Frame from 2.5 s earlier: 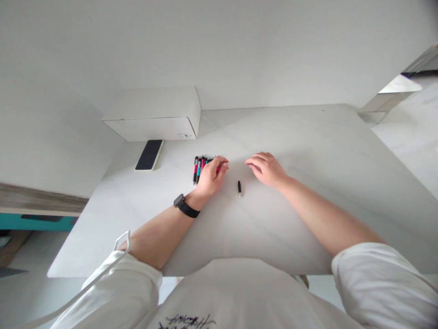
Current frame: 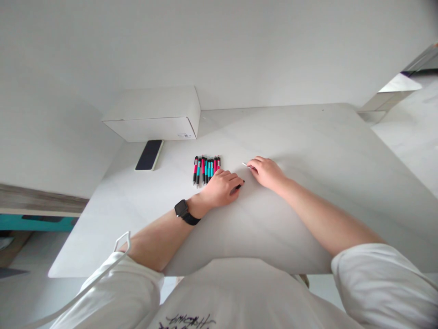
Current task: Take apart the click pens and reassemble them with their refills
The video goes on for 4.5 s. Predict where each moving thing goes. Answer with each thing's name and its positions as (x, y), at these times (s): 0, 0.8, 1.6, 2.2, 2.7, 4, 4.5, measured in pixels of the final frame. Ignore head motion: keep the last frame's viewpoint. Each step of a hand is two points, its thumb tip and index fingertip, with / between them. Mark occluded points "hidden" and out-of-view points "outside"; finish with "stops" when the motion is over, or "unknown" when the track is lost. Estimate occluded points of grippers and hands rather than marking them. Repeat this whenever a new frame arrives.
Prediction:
black pen grip with metal tip: (239, 186) (237, 175) (236, 173) (235, 172) (234, 170) stops
thin white pen refill: (246, 165) (247, 167) (246, 171) (246, 174) (245, 176) (241, 161) (237, 161)
left hand: (238, 190)/(243, 186) (235, 177)/(236, 176) (234, 176)/(235, 174) (233, 174)/(235, 172) stops
right hand: (253, 169)/(248, 169) (250, 167)/(244, 169) (246, 171)/(243, 172) (256, 174)/(250, 173) (255, 178)/(249, 180) (261, 155)/(257, 153) (261, 165)/(258, 167)

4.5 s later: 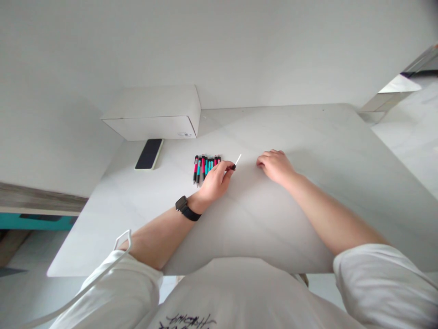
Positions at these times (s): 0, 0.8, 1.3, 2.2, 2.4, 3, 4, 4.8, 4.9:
white pen barrel with black clicker: (265, 161) (265, 157) (251, 169) (239, 167) (237, 163) (240, 164) (260, 152) (254, 162) (251, 165)
black pen grip with metal tip: (233, 168) (241, 186) (240, 189) (240, 189) (240, 189) (240, 189) (239, 176) (230, 167) (231, 168)
thin white pen refill: (237, 161) (253, 187) (254, 192) (254, 192) (254, 192) (254, 192) (252, 177) (241, 164) (241, 166)
left hand: (231, 172)/(235, 168) (240, 187)/(243, 187) (239, 182)/(242, 178) (230, 171)/(234, 169) (229, 168)/(231, 166) (232, 171)/(233, 169) (237, 178)/(239, 176) (229, 169)/(229, 168) (230, 171)/(231, 169)
right hand: (261, 165)/(258, 167) (260, 156)/(259, 157) (257, 171)/(254, 174) (255, 156)/(254, 155) (255, 157)/(256, 155) (252, 162)/(248, 157) (258, 154)/(254, 152) (252, 163)/(247, 161) (250, 165)/(246, 164)

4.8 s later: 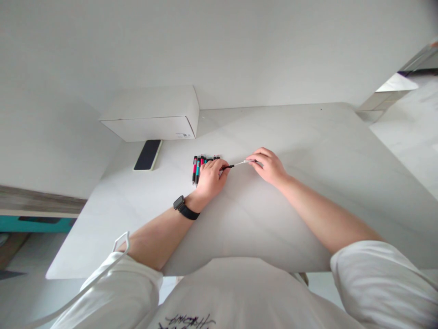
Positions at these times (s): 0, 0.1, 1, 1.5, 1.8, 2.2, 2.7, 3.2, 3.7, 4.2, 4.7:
white pen barrel with black clicker: (252, 162) (249, 165) (244, 171) (245, 168) (244, 168) (244, 168) (244, 168) (244, 168) (247, 162) (264, 153) (265, 153)
black pen grip with metal tip: (229, 167) (230, 168) (235, 173) (235, 170) (233, 169) (233, 170) (234, 169) (234, 170) (230, 168) (265, 168) (265, 168)
left hand: (228, 169)/(228, 168) (229, 171)/(230, 169) (233, 173)/(235, 175) (232, 171)/(231, 170) (233, 172)/(231, 170) (232, 173)/(231, 172) (233, 171)/(232, 171) (233, 172)/(232, 173) (232, 170)/(230, 172) (239, 183)/(239, 182) (239, 184)/(239, 187)
right hand: (250, 163)/(246, 161) (249, 165)/(245, 163) (245, 171)/(243, 172) (245, 169)/(242, 169) (245, 170)/(242, 169) (245, 169)/(243, 170) (245, 170)/(243, 169) (244, 170)/(242, 170) (249, 164)/(250, 161) (263, 146)/(263, 141) (264, 145)/(264, 142)

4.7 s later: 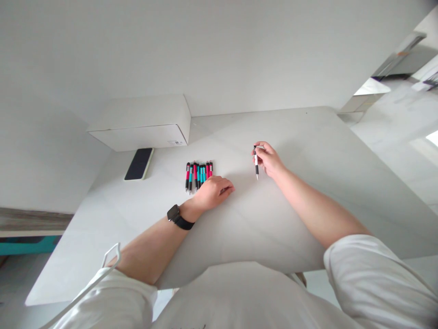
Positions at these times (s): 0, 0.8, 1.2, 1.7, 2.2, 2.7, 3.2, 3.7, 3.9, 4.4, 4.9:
white pen barrel with black clicker: (256, 156) (255, 158) (268, 149) (266, 149) (270, 150) (268, 150) (268, 156) stops
black pen grip with metal tip: (257, 171) (258, 173) (270, 164) (274, 168) (277, 171) (278, 172) (277, 170) stops
red pen barrel with black clicker: (207, 169) (207, 169) (207, 169) (207, 169) (207, 169) (206, 165) (231, 179) (234, 173) stops
left hand: (233, 189)/(233, 191) (234, 189)/(233, 192) (228, 182)/(231, 180) (225, 182)/(228, 176) (217, 180)/(223, 174) (216, 180)/(223, 175) (223, 184)/(233, 177) (224, 176)/(224, 174) stops
right hand: (255, 149)/(255, 146) (253, 150)/(254, 148) (266, 142)/(267, 138) (267, 151)/(265, 148) (270, 149)/(271, 148) (268, 151)/(268, 148) (245, 170)/(241, 165) (240, 175)/(238, 174) (239, 173)/(238, 176) (240, 172)/(237, 172) (239, 173)/(236, 172)

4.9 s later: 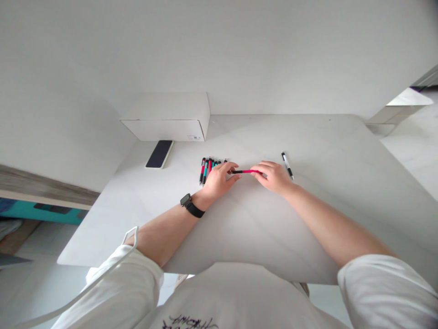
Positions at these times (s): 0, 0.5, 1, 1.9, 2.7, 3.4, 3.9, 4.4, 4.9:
red pen barrel with black clicker: (250, 172) (250, 171) (249, 172) (251, 174) (252, 167) (269, 163) (270, 165) (273, 161) (268, 171)
right hand: (253, 174)/(249, 173) (253, 175)/(249, 174) (252, 176)/(248, 175) (252, 176)/(248, 175) (257, 166)/(255, 165) (271, 160)/(272, 159) (272, 162)/(272, 161) (277, 157)/(276, 154) (266, 168)/(265, 164)

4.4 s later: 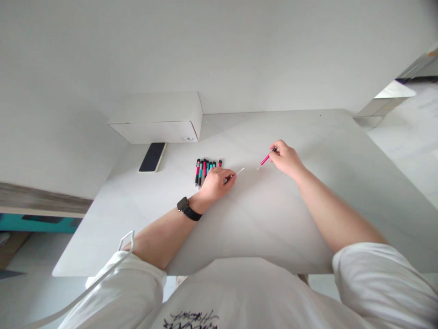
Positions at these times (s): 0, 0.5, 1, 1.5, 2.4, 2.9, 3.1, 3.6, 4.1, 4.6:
red pen barrel with black clicker: (267, 158) (263, 169) (262, 174) (262, 174) (262, 174) (262, 174) (262, 174) (262, 174) hidden hidden
black pen grip with metal tip: (229, 178) (229, 178) (229, 178) (226, 175) (227, 176) (226, 175) (226, 175) (227, 175) (230, 177) (235, 164)
thin white pen refill: (240, 172) (239, 172) (240, 175) (244, 166) (254, 169) (254, 171) (253, 173) stops
left hand: (235, 177)/(236, 178) (235, 177)/(237, 178) (237, 178)/(237, 175) (232, 174)/(232, 173) (232, 175)/(233, 175) (232, 174)/(232, 174) (232, 174)/(233, 174) (233, 173)/(234, 174) (235, 179)/(235, 168) (231, 172)/(230, 165)
right hand: (271, 154)/(270, 152) (261, 165)/(259, 162) (245, 176)/(244, 176) (252, 163)/(252, 165) (252, 155)/(257, 162) (241, 165)/(240, 165) (237, 169)/(236, 171) (249, 165)/(247, 169) (237, 172)/(239, 176) (242, 164)/(243, 169)

